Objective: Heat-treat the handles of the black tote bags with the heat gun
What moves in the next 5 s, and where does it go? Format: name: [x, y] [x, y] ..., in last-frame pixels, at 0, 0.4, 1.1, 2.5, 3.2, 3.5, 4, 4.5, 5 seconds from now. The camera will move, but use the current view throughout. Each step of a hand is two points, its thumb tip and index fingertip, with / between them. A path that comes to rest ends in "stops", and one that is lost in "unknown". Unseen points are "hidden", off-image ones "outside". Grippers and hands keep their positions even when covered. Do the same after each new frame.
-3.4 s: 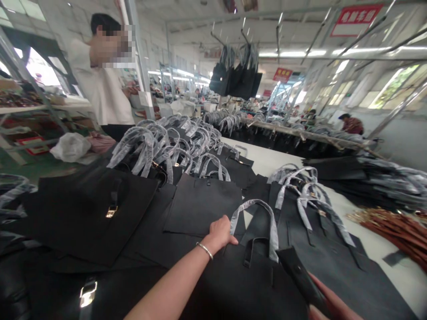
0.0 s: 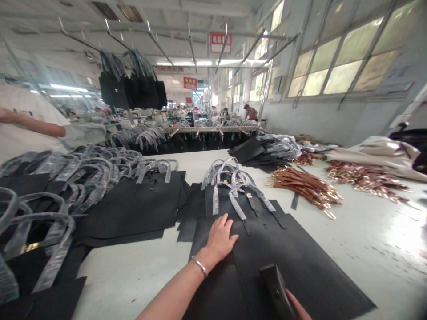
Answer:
black heat gun with hose: hidden hidden [306, 314] outside outside [275, 301] [362, 307] [352, 282] [347, 308]
black tote bag with wrapped handles: [284, 267] [285, 286] outside outside outside outside outside stops
left hand: [237, 236]/[233, 221] [246, 245]/[242, 228] [245, 301]/[247, 280] [250, 315]/[249, 297] [245, 308]/[238, 301] [242, 307]/[241, 288] [248, 309]/[256, 292] stops

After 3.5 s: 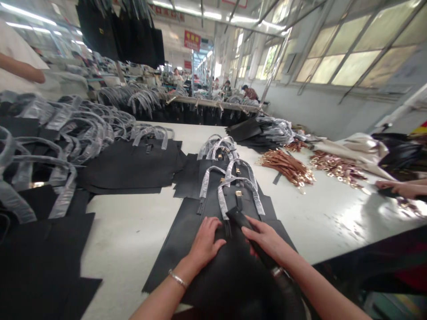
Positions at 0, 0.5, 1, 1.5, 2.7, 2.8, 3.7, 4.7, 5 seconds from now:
black heat gun with hose: [248, 233] [305, 240] [303, 227] [295, 239] [301, 213] [295, 209] [289, 205] [284, 200] [259, 222]
black tote bag with wrapped handles: [237, 271] [253, 246] [253, 246] [253, 246] [253, 246] [253, 246] [253, 246] [253, 246] [246, 253]
left hand: [223, 238]/[224, 227] [227, 240]/[235, 231] stops
right hand: [245, 229]/[241, 219] [298, 229]/[298, 234] [297, 216]/[297, 219] [287, 230]/[283, 230] [290, 202]/[290, 206] [286, 197]/[287, 202] [280, 196]/[281, 199] [275, 192]/[274, 192] [257, 223]/[251, 213]

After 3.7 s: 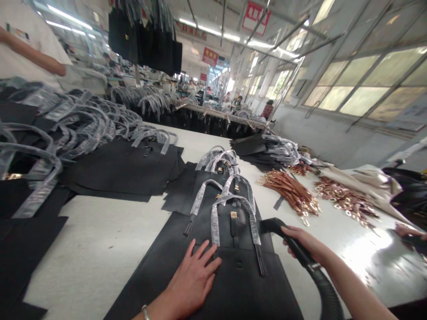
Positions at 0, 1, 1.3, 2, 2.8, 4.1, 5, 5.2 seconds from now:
black heat gun with hose: [290, 240] [284, 232] [252, 260] [220, 268] [236, 284] stops
black tote bag with wrapped handles: [239, 289] [239, 289] [229, 304] outside outside hidden outside outside
right hand: [280, 226]/[280, 230] [275, 222]/[273, 220] [250, 262]/[244, 245] [208, 261]/[210, 266] [233, 302]/[239, 272] stops

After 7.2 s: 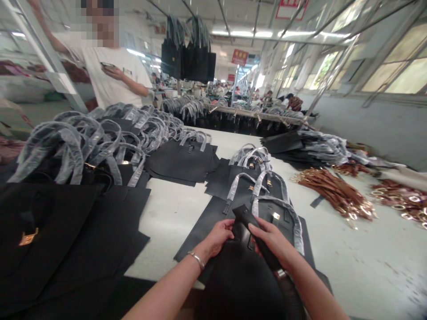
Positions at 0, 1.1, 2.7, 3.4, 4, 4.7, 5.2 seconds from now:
black heat gun with hose: [256, 233] [300, 266] [282, 265] [333, 278] [315, 281] [287, 273] [270, 246]
black tote bag with wrapped handles: [250, 276] [260, 291] [262, 296] [220, 253] [239, 276] [230, 269] [230, 269]
left hand: [234, 238]/[242, 225] [240, 234]/[241, 233] [231, 243]/[232, 242] [221, 176]/[222, 173] [259, 250]/[258, 254] [243, 268]/[250, 258] [244, 269]/[249, 267]
right hand: [250, 228]/[247, 222] [295, 265]/[295, 250] [273, 255]/[267, 250] [328, 270]/[319, 255] [319, 287]/[310, 266] [280, 266]/[273, 261] [264, 243]/[260, 231]

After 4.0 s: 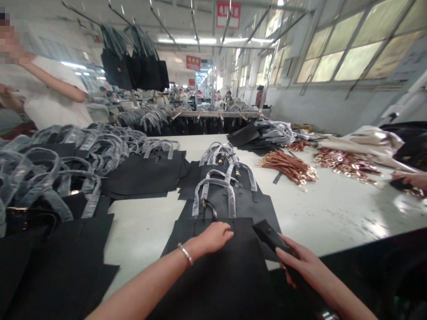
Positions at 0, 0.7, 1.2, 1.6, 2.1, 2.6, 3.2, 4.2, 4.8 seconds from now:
black heat gun with hose: [275, 244] [254, 246] [239, 228] [225, 231] [210, 238] [204, 221] [222, 232] [240, 234] [242, 234]
black tote bag with wrapped handles: [220, 267] [213, 264] [213, 264] [213, 264] [213, 264] [213, 264] [213, 264] [213, 264] [207, 261]
left hand: [231, 235]/[232, 240] [221, 257]/[226, 246] [221, 258]/[227, 254] [221, 260]/[225, 256] [223, 268]/[225, 263] [222, 264]/[223, 265] [221, 263]/[223, 265] [213, 202]/[217, 204] [203, 239]/[199, 246]
right hand: [275, 247]/[273, 233] [247, 242]/[245, 240] [231, 227]/[230, 218] [214, 228]/[214, 224] [202, 240]/[201, 238] [195, 221]/[196, 213] [213, 231]/[214, 231] [240, 247]/[243, 223] [241, 247]/[246, 224]

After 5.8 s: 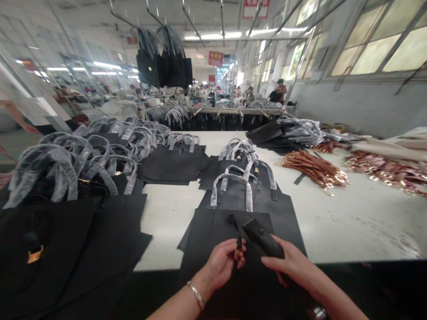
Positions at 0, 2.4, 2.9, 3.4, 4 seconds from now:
black heat gun with hose: [265, 242] hidden [248, 220] [235, 213] [215, 208]
black tote bag with wrapped handles: [264, 209] [247, 208] [248, 225] [230, 214] [230, 214]
left hand: [242, 245]/[243, 244] [222, 196]/[222, 190] [230, 237]/[234, 227] [234, 241]/[236, 230] [236, 240]/[235, 233]

